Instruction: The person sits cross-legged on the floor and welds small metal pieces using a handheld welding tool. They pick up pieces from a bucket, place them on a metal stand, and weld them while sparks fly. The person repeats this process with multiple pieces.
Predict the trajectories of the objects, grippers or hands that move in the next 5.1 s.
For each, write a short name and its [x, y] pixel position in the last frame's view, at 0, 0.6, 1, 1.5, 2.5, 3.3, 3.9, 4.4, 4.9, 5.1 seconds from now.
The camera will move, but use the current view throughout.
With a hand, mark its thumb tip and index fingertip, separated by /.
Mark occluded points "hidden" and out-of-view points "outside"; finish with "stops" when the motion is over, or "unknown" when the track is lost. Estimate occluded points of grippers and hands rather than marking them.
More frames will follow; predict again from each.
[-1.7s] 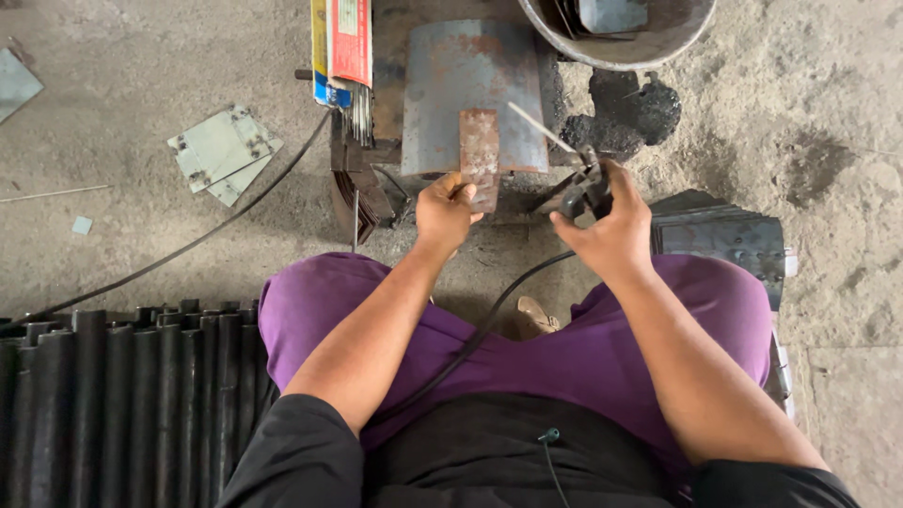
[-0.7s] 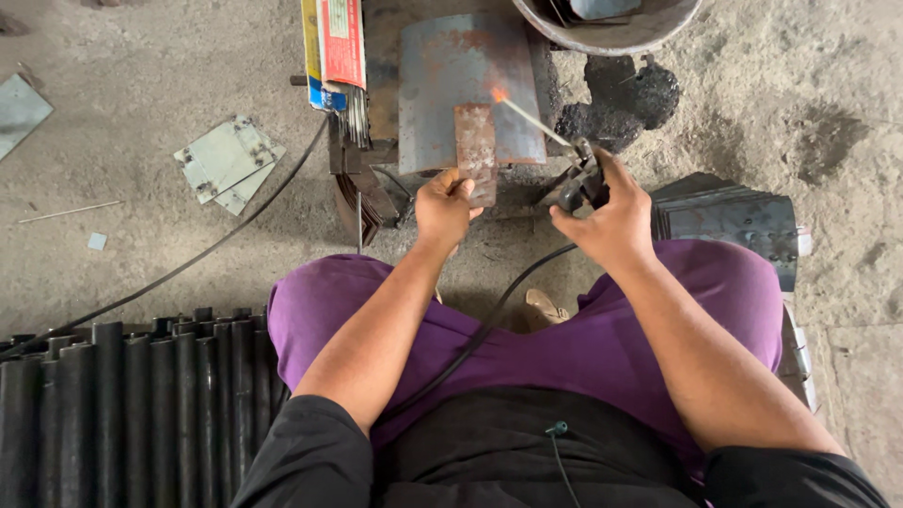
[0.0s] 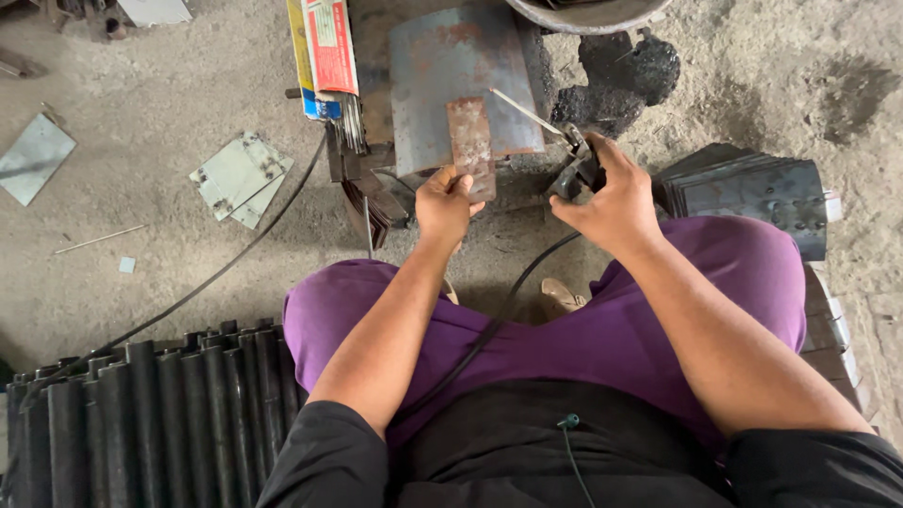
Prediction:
welding electrode holder with rod: [578, 165] [582, 158] [582, 157] [603, 143] [599, 159] [600, 160] [599, 162] [607, 155] stops
right hand: [556, 197]/[587, 132] [553, 195]/[593, 126] [550, 191]/[582, 128] [565, 177]/[589, 147] [565, 191]/[592, 149] [572, 190]/[592, 157] [570, 187]/[591, 149] [578, 186]/[594, 146] stops

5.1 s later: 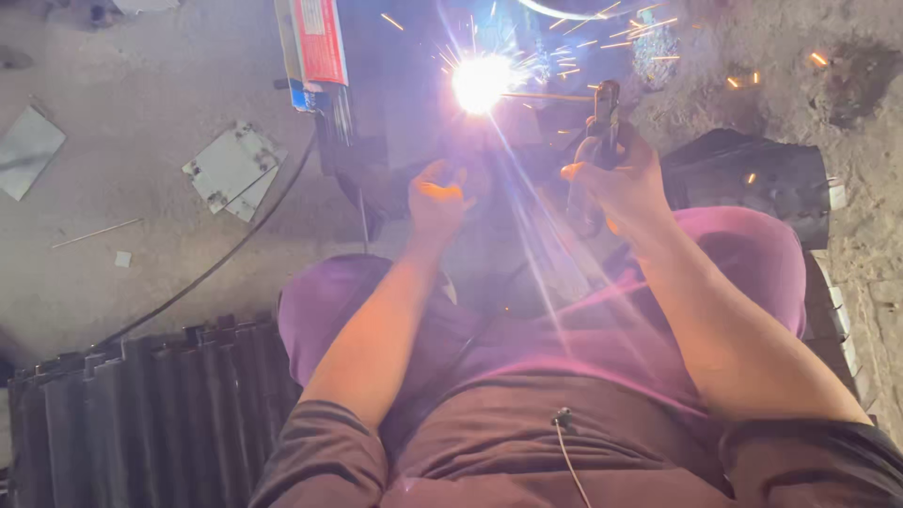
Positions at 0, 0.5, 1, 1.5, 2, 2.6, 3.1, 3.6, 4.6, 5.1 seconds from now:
welding electrode holder with rod: [600, 137] [599, 135] [627, 120] [545, 163] [434, 254] [426, 240] [421, 236] [422, 231] [416, 231] [418, 218]
rusty flat metal strip: [467, 143] [469, 141] [467, 138] [478, 128] [496, 124] stops
left hand: [457, 182]/[452, 159] [462, 171]/[463, 158] [464, 170]/[465, 162] [483, 177]/[485, 188] [493, 173]/[496, 190] [496, 177]/[486, 194] [502, 168]/[489, 176] [510, 162]/[494, 166] [511, 167]/[493, 166] [510, 173]/[491, 169]
right hand: [568, 170]/[586, 125] [569, 170]/[586, 125] [585, 137]/[618, 111] [530, 187]/[546, 144] [433, 283]/[433, 227] [427, 264]/[428, 212] [418, 261]/[418, 208] [419, 258]/[420, 205] [408, 259]/[411, 210] [419, 246]/[418, 205]

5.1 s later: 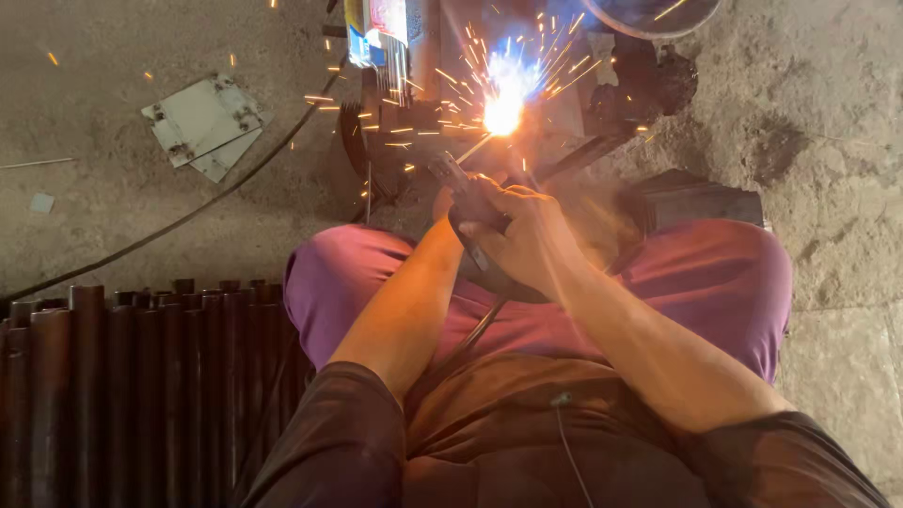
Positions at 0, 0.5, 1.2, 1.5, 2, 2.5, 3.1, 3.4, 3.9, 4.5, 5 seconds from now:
welding electrode holder with rod: [473, 202] [480, 201] [676, 146] [646, 168] [639, 172] [642, 177] [640, 177] [636, 179] [637, 171] [626, 174] [630, 177]
rusty flat metal strip: [519, 128] [521, 130] [508, 124] [497, 126] [489, 128] [490, 133] [485, 135] [493, 136] [492, 131] [494, 136] [497, 138]
left hand: [522, 183]/[499, 177] [519, 184]/[495, 175] [511, 185]/[478, 183] [512, 183]/[475, 196] [503, 183]/[469, 188] [501, 187]/[465, 183] [497, 184]/[464, 182] [502, 185]/[471, 180] [499, 183]/[466, 189] stops
right hand: [472, 229]/[471, 190] [473, 228]/[470, 207] [693, 137]/[684, 119] [618, 191]/[640, 164] [614, 194]/[630, 170] [622, 197]/[634, 168] [621, 198]/[632, 178] [611, 198]/[622, 179] [607, 196]/[630, 164] [599, 198]/[622, 162] [609, 197]/[621, 169]

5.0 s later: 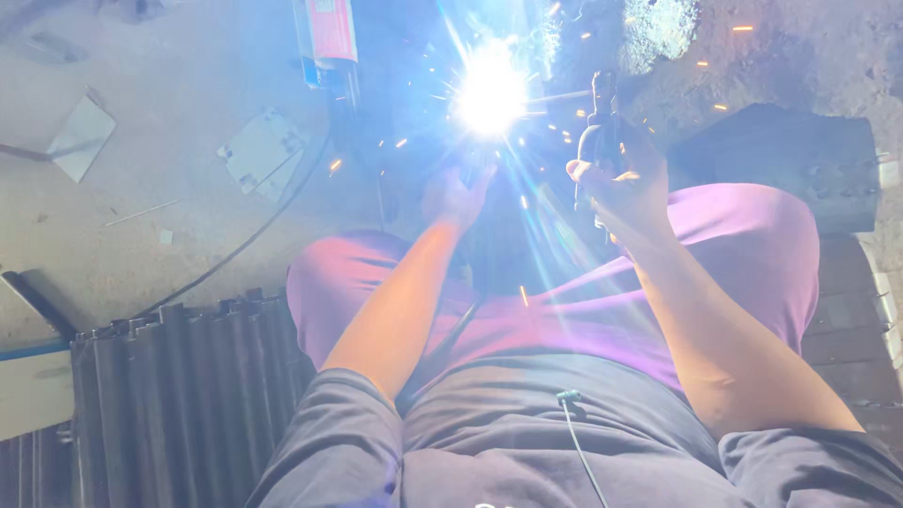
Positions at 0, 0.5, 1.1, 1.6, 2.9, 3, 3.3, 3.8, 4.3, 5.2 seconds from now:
welding electrode holder with rod: [600, 137] [598, 135] [596, 134] [622, 106] [425, 164] [427, 163] [430, 162] [429, 159] stops
left hand: [494, 169]/[464, 177] [495, 167]/[467, 175] [495, 167]/[468, 145] [489, 185]/[481, 196] [505, 190]/[494, 166] [498, 183]/[495, 170] [479, 170]/[495, 176] [484, 173]/[500, 178] [483, 173]/[499, 175] [478, 168]/[498, 180]
right hand: [578, 166]/[588, 130] [572, 167]/[582, 136] [574, 167]/[579, 136] [595, 127]/[610, 84] [438, 189]/[425, 146] [438, 188]/[427, 145] [446, 185]/[437, 141] [440, 186]/[430, 141] [436, 183]/[424, 141] [442, 179]/[436, 143]

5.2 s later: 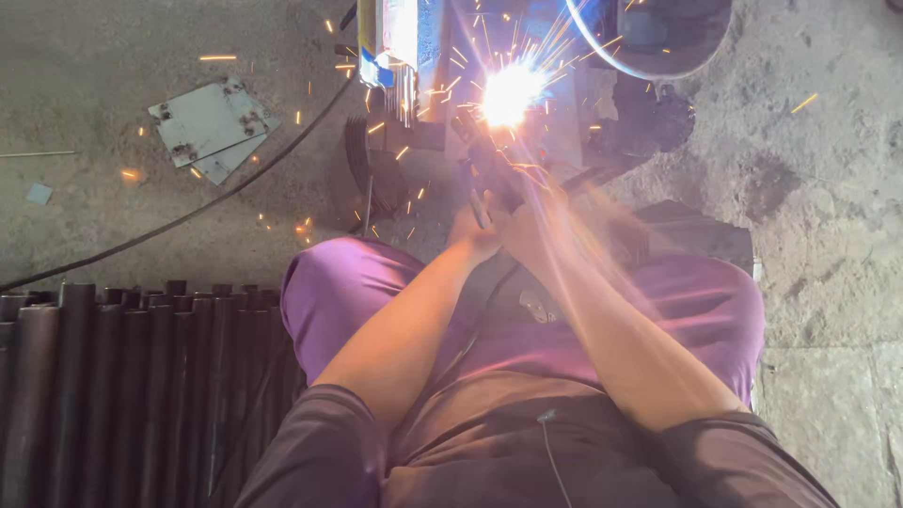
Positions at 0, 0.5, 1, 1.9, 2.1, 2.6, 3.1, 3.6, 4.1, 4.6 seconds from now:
welding electrode holder with rod: [488, 169] [484, 192] [487, 191] [493, 187] [496, 186] [493, 186] [493, 186] [494, 182] [647, 156] [601, 169]
left hand: [497, 195]/[500, 211] [508, 215]/[506, 202] [504, 215]/[503, 199] [499, 217]/[500, 207] [509, 215]/[510, 197] [501, 212]/[502, 196] [504, 216]/[506, 201] [498, 214]/[500, 207] [497, 221]/[484, 194] [493, 238]/[485, 199]
right hand: [494, 197]/[498, 162] [488, 213]/[496, 175] [493, 211]/[498, 173] [497, 212]/[503, 176] [500, 211]/[504, 181] [492, 211]/[502, 175] [494, 217]/[499, 177] [495, 209]/[497, 168] [641, 165]/[667, 129] [567, 193]/[613, 156]

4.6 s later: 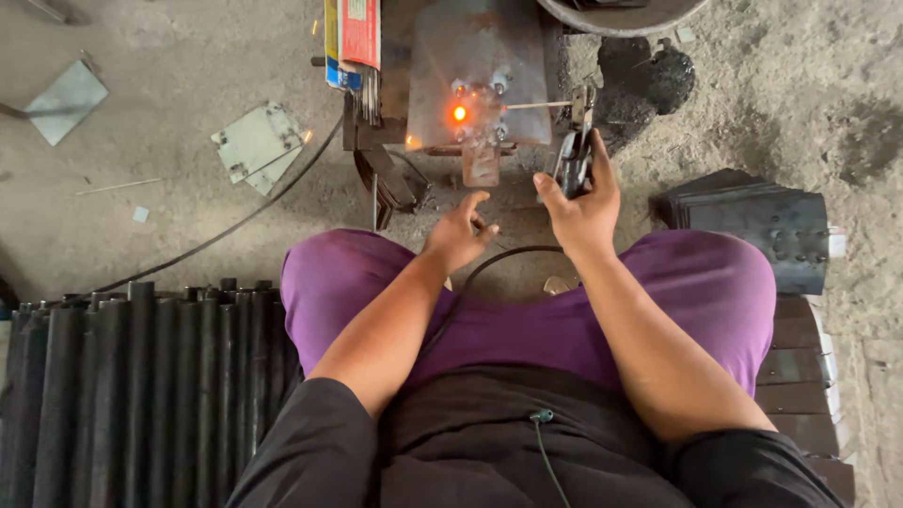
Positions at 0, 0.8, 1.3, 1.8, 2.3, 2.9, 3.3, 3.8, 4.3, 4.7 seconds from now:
welding electrode holder with rod: [574, 147] [577, 153] [568, 149] [565, 150] [559, 150] [559, 151] [568, 144] [639, 122] [577, 112] [561, 103]
rusty flat metal strip: [481, 135] [481, 135] [481, 135] [481, 135] [481, 135] [481, 135] [481, 135] [479, 133] [442, 126] [433, 115]
curved grey metal plate: [478, 76] [478, 76] [478, 76] [478, 76] [478, 76] [478, 76] [478, 76] [475, 74] [481, 104] [479, 108]
left hand: [494, 232]/[484, 194] [495, 234]/[477, 191] [494, 227]/[481, 185] [492, 230]/[481, 186] [495, 228]/[476, 187] [494, 228]/[480, 182] [491, 218]/[479, 192] [460, 173]/[490, 183] [398, 158]/[415, 183] [388, 138]/[399, 157]
right hand: [540, 177]/[588, 130] [542, 181]/[587, 133] [543, 183]/[585, 139] [536, 183]/[586, 131] [528, 186]/[578, 129] [528, 188]/[581, 129] [553, 170]/[590, 128] [654, 117]/[633, 125] [554, 156]/[595, 99] [533, 147]/[574, 96]

